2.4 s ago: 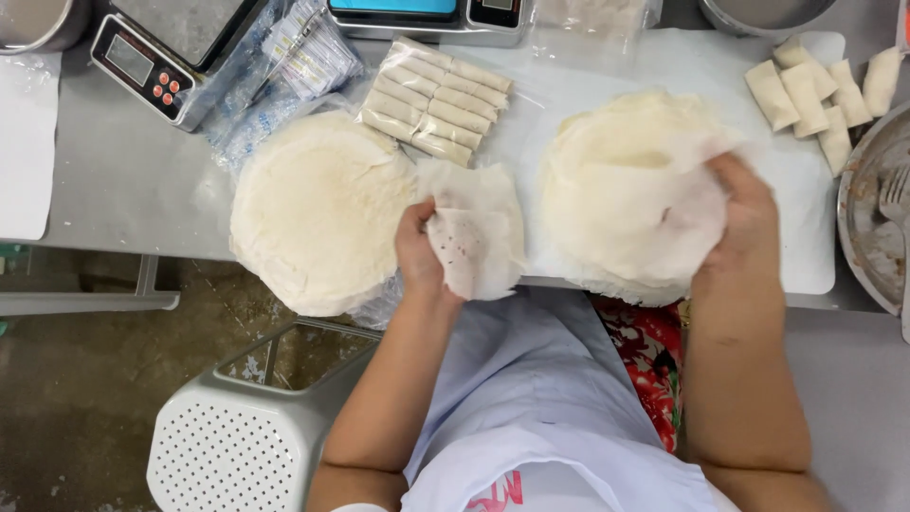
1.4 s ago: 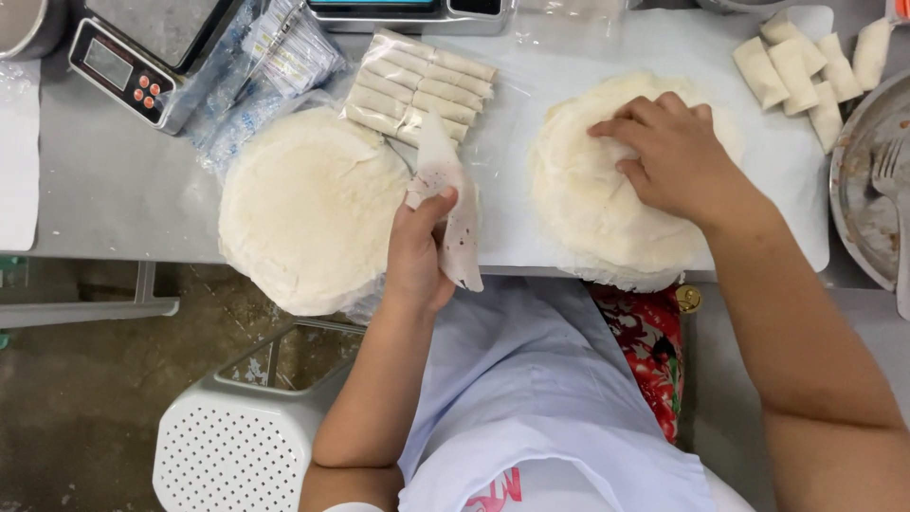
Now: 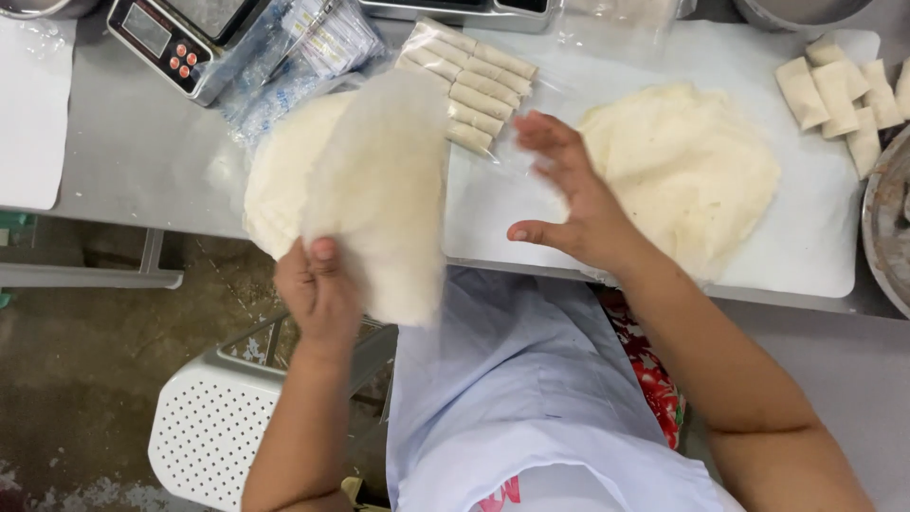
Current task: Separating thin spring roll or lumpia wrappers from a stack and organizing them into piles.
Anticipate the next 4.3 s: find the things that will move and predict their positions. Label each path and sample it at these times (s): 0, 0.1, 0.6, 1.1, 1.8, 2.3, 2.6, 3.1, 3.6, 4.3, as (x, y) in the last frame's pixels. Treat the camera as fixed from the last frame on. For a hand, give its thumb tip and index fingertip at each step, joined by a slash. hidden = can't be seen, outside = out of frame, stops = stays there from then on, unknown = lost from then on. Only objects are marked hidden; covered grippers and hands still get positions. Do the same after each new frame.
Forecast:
thin bunch of round wrappers: (381, 199) (462, 245) (521, 189) (522, 186) (516, 207) (545, 225) (538, 245) (534, 274) (545, 259) (394, 154)
left hand: (315, 250)/(346, 253) (363, 237)/(390, 235) (448, 261)/(459, 236) (468, 262)/(457, 240) (463, 274)/(458, 226) (482, 257)/(480, 224) (472, 262)/(494, 216) (503, 236)/(490, 228) (497, 217)/(499, 232) (358, 156)/(326, 136)
right hand: (509, 231)/(526, 129) (503, 227)/(497, 147) (561, 256)/(527, 260) (468, 289)/(488, 262) (500, 249)/(476, 247) (514, 245)/(500, 237) (515, 244)/(508, 226) (517, 243)/(538, 227) (572, 221)/(590, 205) (783, 138)/(761, 97)

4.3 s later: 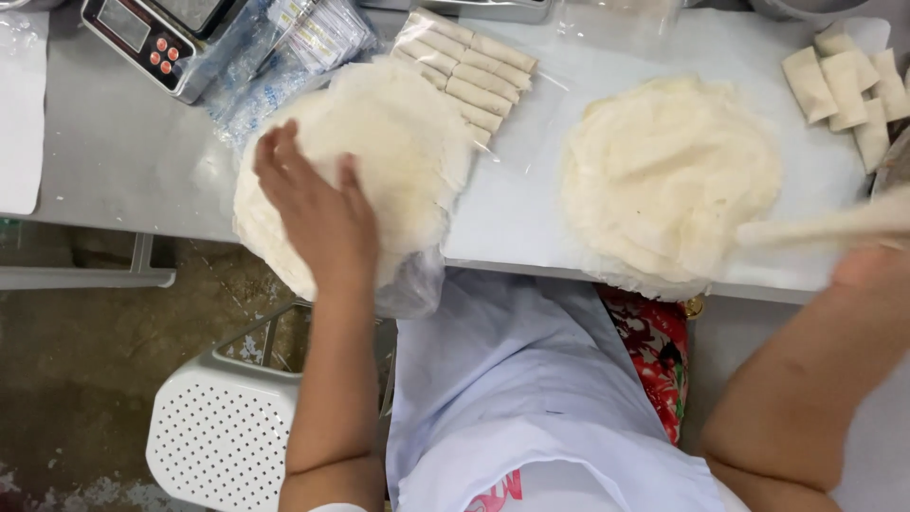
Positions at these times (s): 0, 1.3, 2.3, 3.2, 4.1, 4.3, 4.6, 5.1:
thin translucent wrapper: (832, 225) (486, 194) (482, 199) (488, 228) (506, 254) (513, 262) (521, 252) (534, 283)
left hand: (349, 157)/(315, 137) (471, 271)/(453, 253) (469, 273)/(455, 264) (453, 265)/(450, 234) (458, 267)/(474, 237) (495, 244)/(495, 226) (452, 226)/(461, 227) (497, 234)/(496, 234)
right hand: (796, 136)/(772, 92) (479, 281)/(474, 267) (473, 267)/(484, 263) (504, 241)/(484, 234) (539, 213)/(550, 229) (518, 232)/(530, 230) (565, 201)/(578, 213) (556, 235)/(568, 236)

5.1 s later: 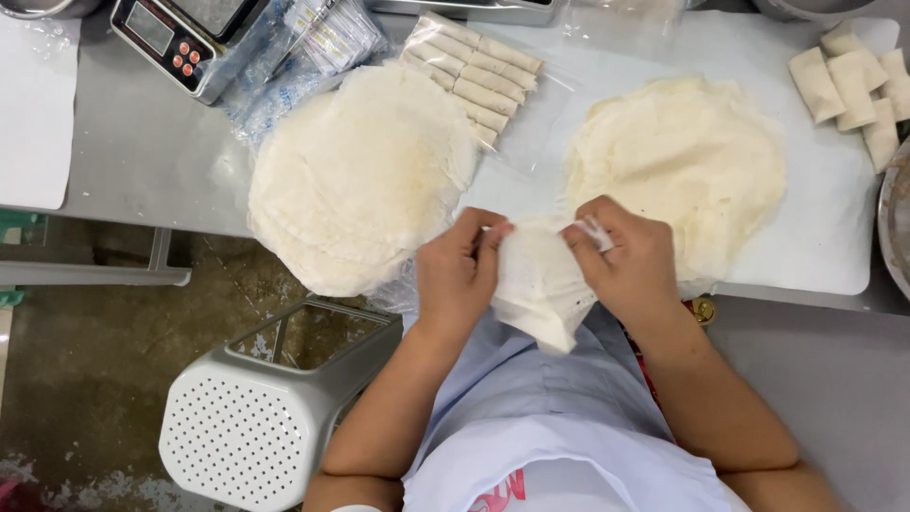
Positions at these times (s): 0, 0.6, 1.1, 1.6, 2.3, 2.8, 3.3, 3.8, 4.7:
thin bunch of round wrappers: (390, 154) (390, 154) (390, 154) (390, 154) (390, 154) (390, 154) (390, 154) (390, 154) (530, 250)
thin translucent wrapper: (540, 277) (514, 246) (545, 251) (538, 260) (550, 277) (552, 247) (499, 255) (479, 222) (681, 178)
thin translucent wrapper: hidden hidden hidden hidden hidden hidden (681, 209) (731, 166) hidden
left hand: (504, 229)/(503, 229) (443, 214)/(459, 218) (499, 238)/(506, 226) (491, 230)/(512, 253) (558, 267)/(537, 254) (510, 246)/(516, 230) (441, 224)/(446, 211) (503, 257)/(490, 212) (489, 243)/(474, 214)
right hand: (563, 231)/(575, 232) (577, 214)/(586, 213) (578, 232)/(582, 229) (571, 218)/(572, 240) (558, 237)/(576, 226) (582, 223)/(595, 228) (706, 190)/(729, 203) (758, 158)/(845, 65) (551, 218)/(551, 196)

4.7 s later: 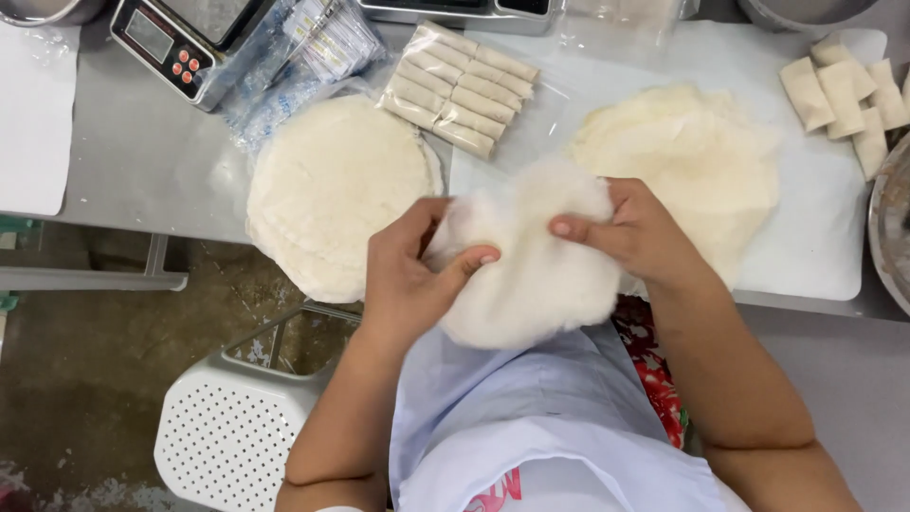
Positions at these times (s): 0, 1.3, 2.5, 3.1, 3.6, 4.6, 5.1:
thin bunch of round wrappers: (526, 256) (519, 204) (480, 239) (528, 215) (535, 210) (539, 220) (531, 261)
left hand: (485, 250)/(470, 221) (468, 261)/(478, 258) (393, 226)/(448, 210) (455, 273)/(461, 253) (496, 297)/(479, 264) (478, 293)/(490, 237) (460, 284)/(478, 240)
right hand: (546, 225)/(546, 203) (520, 166)/(521, 135) (479, 305)/(479, 308) (524, 250)/(519, 249) (493, 297)/(499, 288) (526, 265)/(516, 259) (556, 235)/(542, 234)

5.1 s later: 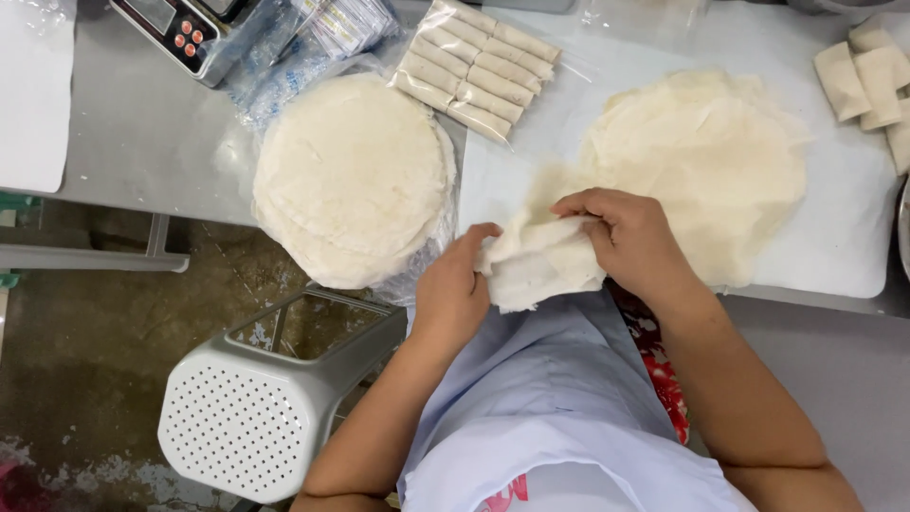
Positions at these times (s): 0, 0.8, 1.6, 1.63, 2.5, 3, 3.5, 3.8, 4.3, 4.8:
thin bunch of round wrappers: (547, 249) (544, 270) (554, 248) (557, 248) (606, 253) (637, 233) (537, 177) (524, 165) (577, 194) (560, 171)
thin translucent wrapper: hidden hidden hidden hidden hidden hidden (873, 159) (778, 155) (717, 164) (717, 164)
left hand: (475, 271)/(494, 226) (497, 261)/(516, 227) (503, 225)/(512, 222) (518, 223)/(520, 215) (562, 213)/(556, 190) (583, 213)/(583, 229) (482, 153)/(468, 136) (567, 247)/(564, 227) (485, 201)/(484, 205) (481, 207)/(477, 186)
right hand: (574, 222)/(560, 221) (536, 247)/(547, 230) (625, 194)/(621, 194) (622, 197)/(615, 198) (729, 162)/(736, 153) (735, 158)/(752, 156) (890, 120)/outside (828, 107)/(902, 50) (605, 139)/(618, 76) (499, 205)/(500, 200)

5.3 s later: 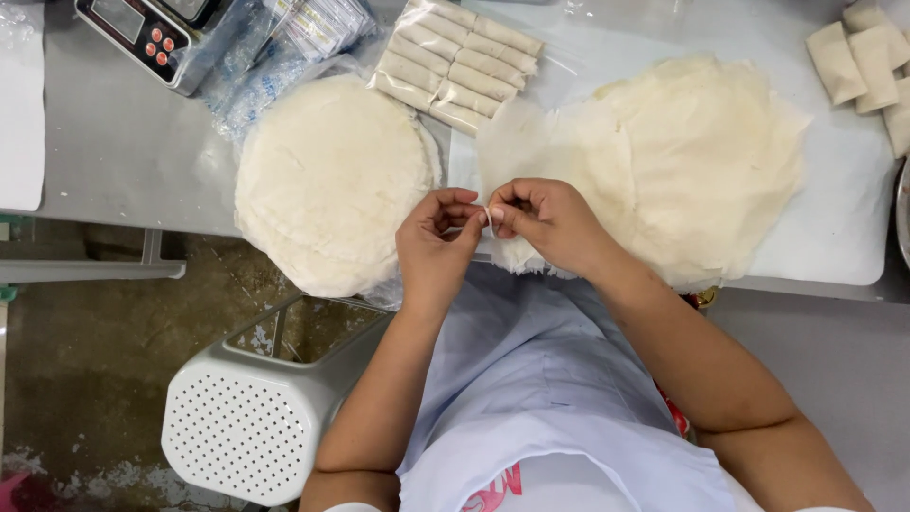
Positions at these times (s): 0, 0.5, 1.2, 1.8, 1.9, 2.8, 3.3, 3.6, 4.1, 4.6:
thin bunch of round wrappers: (547, 171) (535, 176) (534, 186) (533, 208) (525, 225) (532, 251) (529, 235) (541, 241) (548, 234) (559, 236)
left hand: (483, 215)/(473, 198) (514, 268)/(474, 226) (496, 248)/(494, 236) (482, 245)/(484, 220) (474, 244)/(483, 220) (496, 244)/(498, 208) (503, 226)/(509, 210) (473, 212)/(489, 218) (491, 223)/(483, 218) (531, 243)/(512, 225)
right hand: (490, 208)/(489, 219) (522, 252)/(518, 244) (505, 255)/(515, 229) (524, 226)/(523, 223) (528, 217)/(529, 221) (531, 211)/(541, 221) (550, 200)/(557, 203) (584, 189)/(594, 203) (598, 190)/(610, 208) (578, 221)/(594, 224)

